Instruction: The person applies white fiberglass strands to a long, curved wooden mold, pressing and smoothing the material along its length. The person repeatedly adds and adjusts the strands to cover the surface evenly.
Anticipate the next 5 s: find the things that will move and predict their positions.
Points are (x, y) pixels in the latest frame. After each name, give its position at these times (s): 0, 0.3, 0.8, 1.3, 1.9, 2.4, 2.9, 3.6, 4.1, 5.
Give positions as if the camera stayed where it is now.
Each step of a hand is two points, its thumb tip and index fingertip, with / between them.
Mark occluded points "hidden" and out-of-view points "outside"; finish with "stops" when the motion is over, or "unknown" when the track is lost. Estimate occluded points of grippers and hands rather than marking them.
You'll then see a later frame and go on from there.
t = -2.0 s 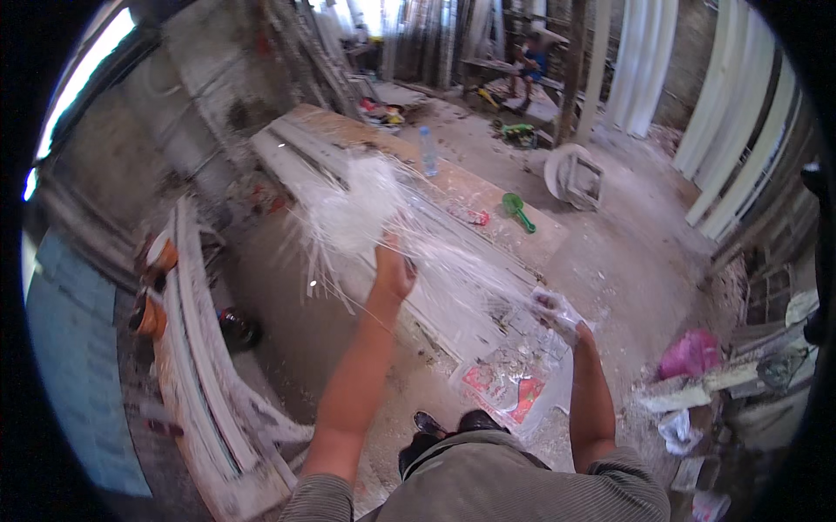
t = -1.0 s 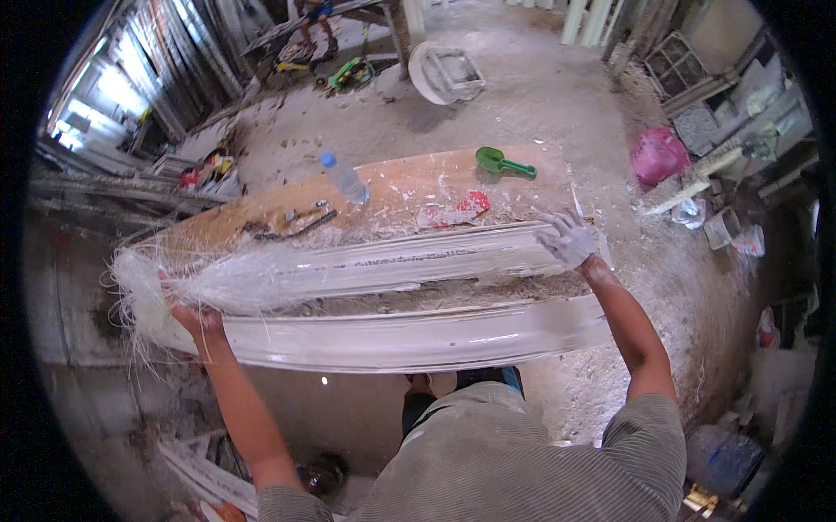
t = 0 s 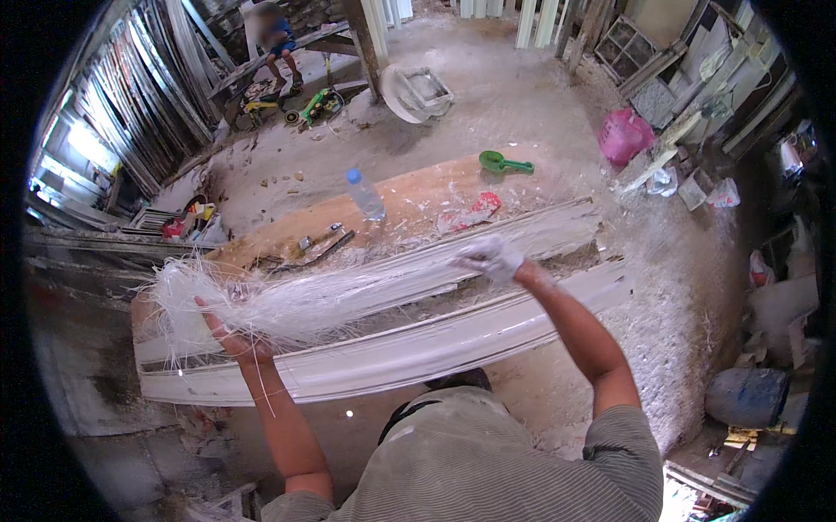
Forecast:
bundle of white fiberglass strands: (229, 311) (219, 305) (281, 310) (222, 328) (184, 348) (174, 346) (209, 332) (177, 343) (170, 333) (164, 342)
left hand: (200, 303)/(217, 278) (195, 299)/(208, 280) (242, 304)/(259, 280) (201, 327)/(224, 313) (182, 355)/(174, 343) (163, 353)/(156, 343) (193, 335)/(199, 315) (165, 346)/(174, 331) (159, 336)/(150, 325) (151, 342)/(161, 330)
right hand: (461, 264)/(457, 260) (522, 248)/(516, 232) (379, 333)/(361, 288) (356, 297)/(360, 290) (263, 330)/(267, 318) (423, 273)/(428, 270) (336, 338)/(328, 291) (303, 334)/(307, 325) (456, 273)/(448, 245) (274, 335)/(280, 332)

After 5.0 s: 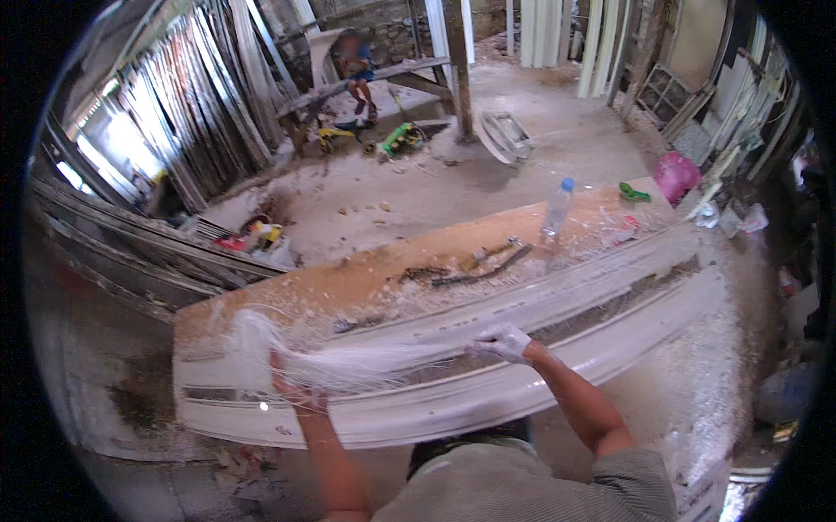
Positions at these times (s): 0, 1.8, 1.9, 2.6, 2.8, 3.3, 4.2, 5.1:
bundle of white fiberglass strands: (290, 360) (243, 369) (243, 368) (256, 394) (262, 400) (288, 401) (240, 371) (256, 367)
left hand: (268, 359)/(282, 344) (220, 367)/(226, 353) (222, 368)/(227, 354) (250, 399)/(225, 383) (242, 408)/(231, 386) (261, 411)/(248, 386) (213, 363)/(228, 348) (238, 363)/(244, 342)
right hand: (472, 346)/(471, 344) (552, 296)/(551, 289) (556, 294)/(556, 288) (629, 267)/(627, 255) (613, 280)/(604, 259) (503, 340)/(497, 337) (350, 387)/(352, 376) (377, 385)/(367, 344)

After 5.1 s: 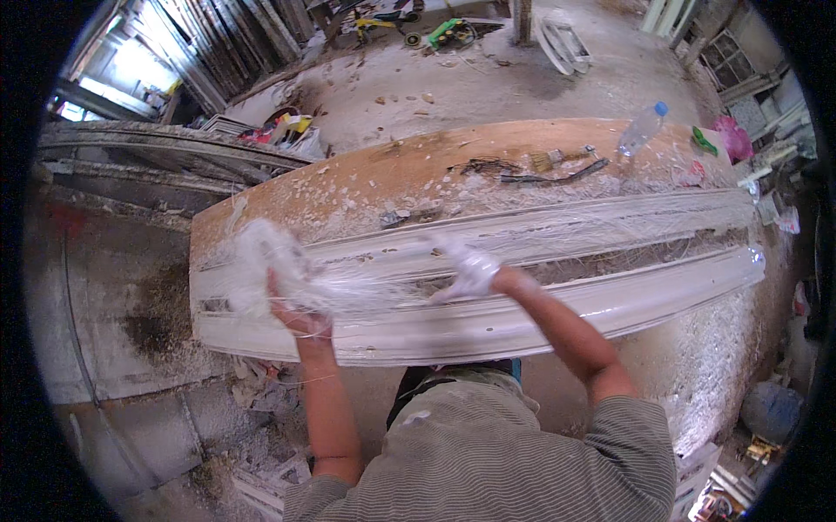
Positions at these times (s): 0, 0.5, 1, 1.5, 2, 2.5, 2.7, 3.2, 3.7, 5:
bundle of white fiberglass strands: (290, 274) (222, 288) (223, 292) (260, 284) (250, 293) (211, 271) (195, 281) (208, 292) (215, 272) (195, 284)
left hand: (267, 272)/(275, 242) (204, 292)/(213, 272) (200, 291)/(214, 275) (239, 292)/(251, 276) (244, 311)/(248, 294) (186, 279)/(198, 260) (172, 284)/(183, 266) (171, 306)/(185, 281) (181, 281)/(198, 260) (172, 290)/(183, 270)
right hand: (438, 295)/(429, 243) (428, 246)/(430, 238) (427, 284)/(419, 272) (327, 319)/(320, 271) (334, 301)/(332, 286) (403, 253)/(405, 242) (449, 249)/(441, 239) (499, 244)/(495, 230) (305, 307)/(301, 258) (312, 297)/(312, 256)

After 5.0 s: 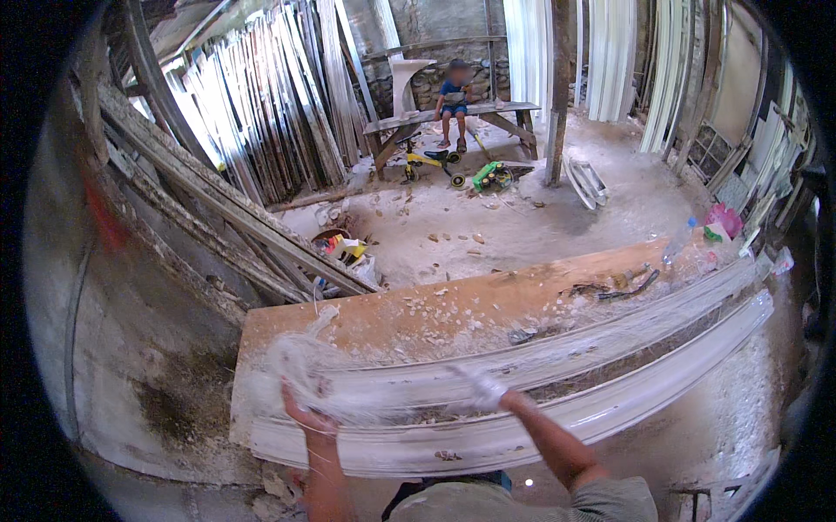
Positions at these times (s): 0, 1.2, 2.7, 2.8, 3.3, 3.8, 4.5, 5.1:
bundle of white fiberglass strands: (313, 382) (257, 366) (151, 356) (143, 354) (175, 365) (171, 356) (169, 365) (188, 348)
left hand: (282, 382)/(292, 362) (236, 358)/(248, 347) (133, 350)/(141, 340) (124, 349)/(131, 339) (162, 356)/(173, 346) (152, 345)/(160, 334) (150, 354)/(158, 341) (162, 337)/(173, 324)
right hand: (455, 407)/(451, 368) (393, 394)/(399, 390) (270, 387)/(272, 381) (277, 384)/(279, 379) (268, 401)/(262, 368) (271, 384)/(271, 379) (386, 384)/(395, 367) (266, 389)/(271, 373)

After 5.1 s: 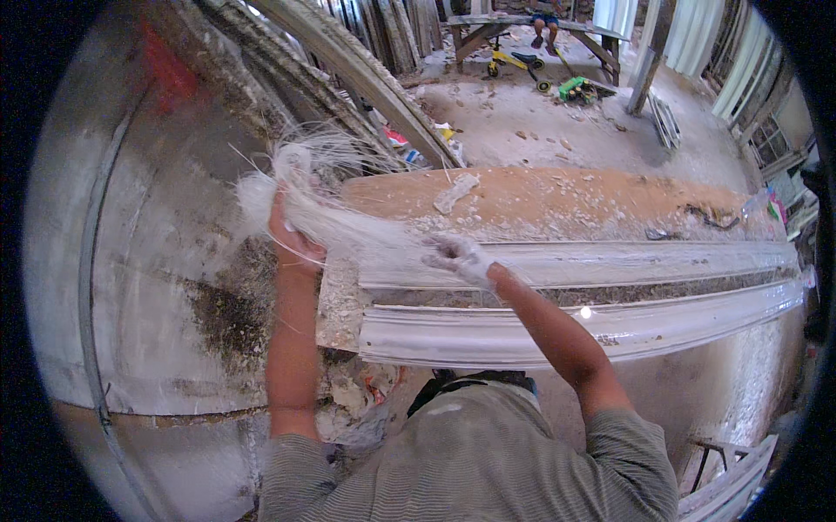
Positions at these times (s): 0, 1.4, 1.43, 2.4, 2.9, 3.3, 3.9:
bundle of white fiberglass strands: (311, 209) (320, 227) (321, 228) (351, 233) (436, 251) (376, 235) (475, 252)
left hand: (275, 190)/(295, 171) (302, 223)/(311, 204) (300, 224)/(309, 205) (313, 229)/(331, 212) (409, 248)/(414, 229) (335, 228)/(348, 210) (444, 244)/(452, 226)
right hand: (423, 262)/(421, 243) (553, 267)/(551, 250) (562, 268)/(560, 247) (573, 260)/(571, 251) (486, 297)/(492, 253) (540, 262)/(537, 261) (522, 300)/(525, 254)

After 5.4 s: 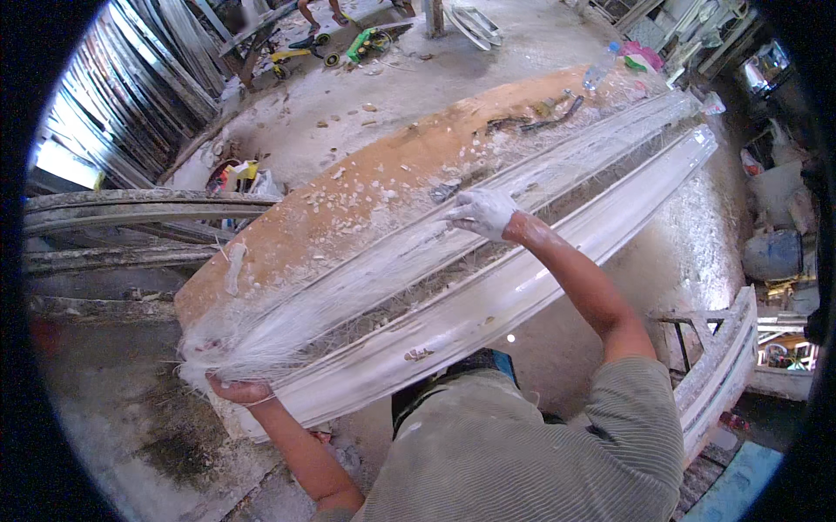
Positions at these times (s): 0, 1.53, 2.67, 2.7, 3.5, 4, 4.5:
bundle of white fiberglass strands: (242, 350) (485, 159) (296, 420) (290, 420) (404, 392) (325, 489) (222, 493)
left hand: (210, 371)/(208, 347) (487, 172)/(487, 170) (266, 442)/(260, 408) (262, 441)/(252, 406) (380, 416)/(375, 391) (309, 510)/(303, 496) (204, 506)/(199, 490)
right hand: (453, 228)/(444, 219) (630, 134)/(620, 139) (444, 308)/(435, 304) (449, 292)/(442, 287) (505, 321)/(450, 275) (386, 435)/(380, 430) (284, 444)/(284, 442)

